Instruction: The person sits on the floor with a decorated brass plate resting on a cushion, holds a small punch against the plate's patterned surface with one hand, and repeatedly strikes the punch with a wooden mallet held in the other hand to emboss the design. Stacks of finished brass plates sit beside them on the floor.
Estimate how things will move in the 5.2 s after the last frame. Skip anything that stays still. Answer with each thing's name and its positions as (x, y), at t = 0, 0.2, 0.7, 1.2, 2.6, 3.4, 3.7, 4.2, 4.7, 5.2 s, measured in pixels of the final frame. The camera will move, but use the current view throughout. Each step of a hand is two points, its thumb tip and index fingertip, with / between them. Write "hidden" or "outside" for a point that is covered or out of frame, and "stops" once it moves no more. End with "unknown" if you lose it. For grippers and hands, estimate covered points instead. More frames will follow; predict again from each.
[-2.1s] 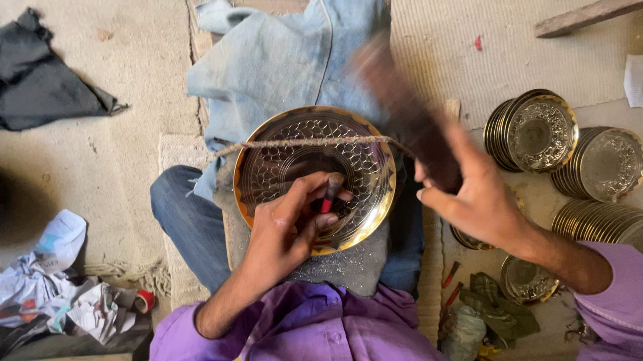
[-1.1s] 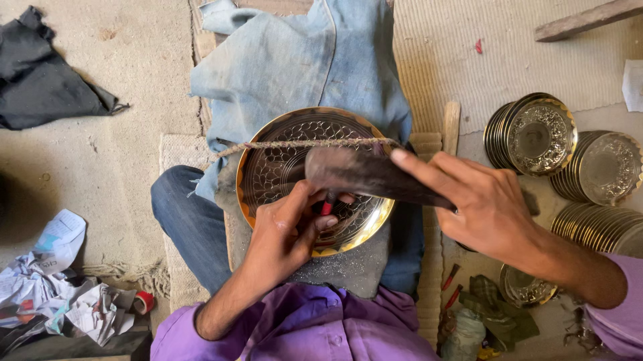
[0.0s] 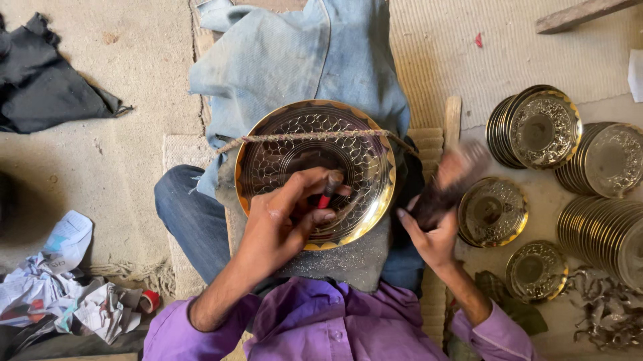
dark wooden mallet: (447, 187) (449, 153) (407, 123) (375, 141) (378, 146) (396, 98) (356, 160) (373, 144) (370, 166) (400, 154)
right hand: (399, 210)/(416, 196) (416, 208)/(443, 171) (412, 197)/(431, 122) (419, 196)/(417, 125) (429, 179)/(412, 128) (418, 174)/(424, 98) (430, 186)/(388, 139) (425, 189)/(410, 119) (430, 193)/(414, 132) (438, 204)/(431, 130)

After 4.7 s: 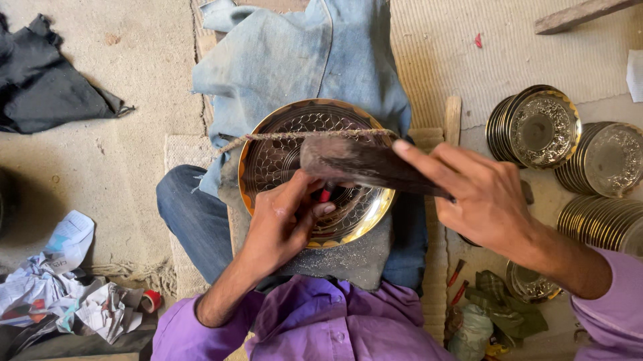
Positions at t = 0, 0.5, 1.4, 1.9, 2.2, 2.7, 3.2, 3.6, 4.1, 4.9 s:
dark wooden mallet: (372, 165) (401, 153) (408, 158) (363, 166) (396, 130) (404, 112) (360, 143) (411, 99) (398, 105) (418, 140)
small metal punch with red band: (325, 194) (331, 186) (324, 187) (320, 191) (325, 183) (326, 181) (326, 182) (328, 179) (328, 179) (314, 169)
left hand: (320, 205)/(332, 169) (317, 211)/(333, 177) (317, 209)/(325, 173) (311, 206)/(324, 173) (315, 202)/(324, 166) (312, 203)/(328, 162) (311, 201)/(327, 162) (314, 201)/(331, 163) (312, 202)/(331, 161) (321, 191)/(312, 153)
right hand: (431, 192)/(415, 131) (439, 202)/(432, 129) (435, 195)/(442, 146) (429, 193)/(401, 150) (416, 197)/(423, 120) (417, 184)/(428, 113) (420, 188)/(393, 139) (414, 181)/(432, 101) (415, 180)/(423, 102) (409, 196)/(443, 136)

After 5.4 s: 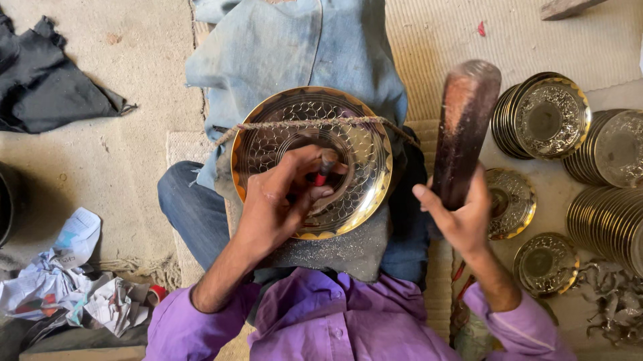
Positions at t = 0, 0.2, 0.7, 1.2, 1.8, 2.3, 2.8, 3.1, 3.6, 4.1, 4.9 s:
dark wooden mallet: (462, 135) (547, 114) (360, 129) (382, 114) (375, 130) (373, 157) (428, 152) (394, 134) (335, 138) (345, 116) (364, 89)
left hand: (319, 187)/(322, 151) (321, 188)/(326, 150) (312, 188)/(327, 148) (318, 188)/(326, 151) (316, 187)/(328, 150) (321, 190)/(322, 153) (321, 189)/(311, 154) (323, 191)/(317, 155) (320, 187)/(314, 161) (323, 186)/(319, 152) (323, 188)/(318, 152)
right hand: (419, 188)/(444, 161) (455, 177)/(542, 115) (419, 162)/(414, 97) (413, 168)/(413, 94) (430, 172)/(413, 105) (437, 186)/(413, 134) (397, 201)/(428, 164) (408, 180)/(435, 127) (407, 166)/(386, 109) (413, 149)/(390, 84) (412, 154)/(397, 79)

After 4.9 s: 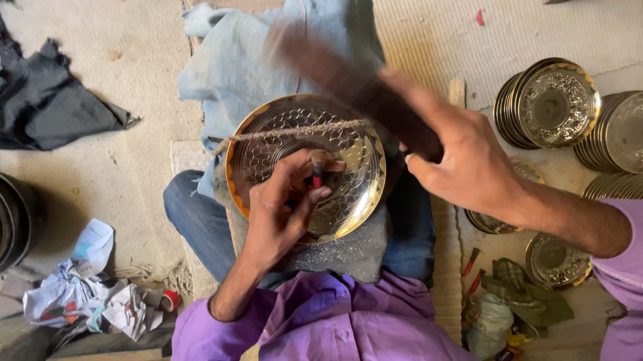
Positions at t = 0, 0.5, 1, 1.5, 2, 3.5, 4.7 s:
dark wooden mallet: (357, 90) (366, 110) (365, 137) (415, 101) (383, 143) (378, 95) (384, 117)
small metal punch with red band: (318, 170) (319, 171) (323, 172) (328, 169) (329, 172) stops
left hand: (323, 190)/(315, 155) (327, 189)/(320, 154) (328, 188)/(325, 156) (323, 187)/(331, 157) (320, 189)/(330, 153) (330, 194)/(325, 157) (331, 195)/(332, 159)
right hand: (410, 152)/(388, 78) (424, 159)/(379, 110) (429, 166)/(401, 108) (440, 168)/(423, 109) (441, 165)/(427, 100) (410, 167)/(407, 85) (431, 180)/(394, 117)

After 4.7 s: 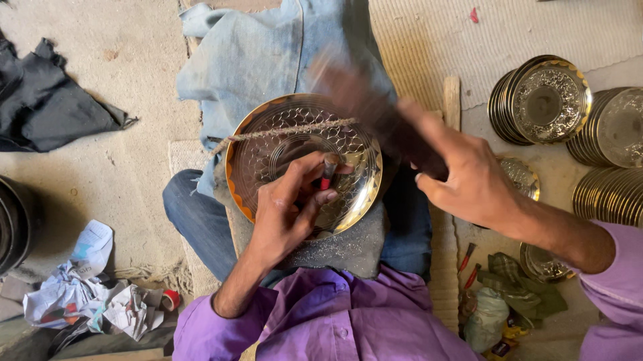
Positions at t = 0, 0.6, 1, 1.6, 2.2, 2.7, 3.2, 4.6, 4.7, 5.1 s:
dark wooden mallet: (380, 115) (410, 91) (379, 126) (393, 88) (380, 130) (404, 142) (450, 148) (390, 115) (364, 151) (366, 153)
right hand: (427, 177)/(389, 115) (421, 175)/(423, 95) (424, 172)/(411, 104) (423, 166)/(398, 106) (445, 168)/(399, 124) (429, 187)/(437, 130) (417, 197)/(436, 172) (425, 176)/(405, 103) (430, 170)/(400, 111) (436, 170)/(397, 114)

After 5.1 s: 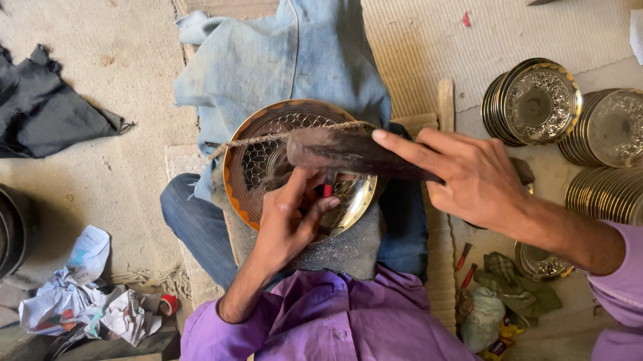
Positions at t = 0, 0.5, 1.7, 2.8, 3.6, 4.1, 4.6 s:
dark wooden mallet: (362, 155) (445, 70) (367, 133) (376, 160) (446, 141) (407, 122) (374, 133)
right hand: (431, 172)/(393, 117) (425, 156)/(456, 56) (424, 174)/(395, 104) (446, 183)/(401, 127) (412, 202)/(432, 182) (418, 191)/(432, 125) (439, 174)/(397, 109)

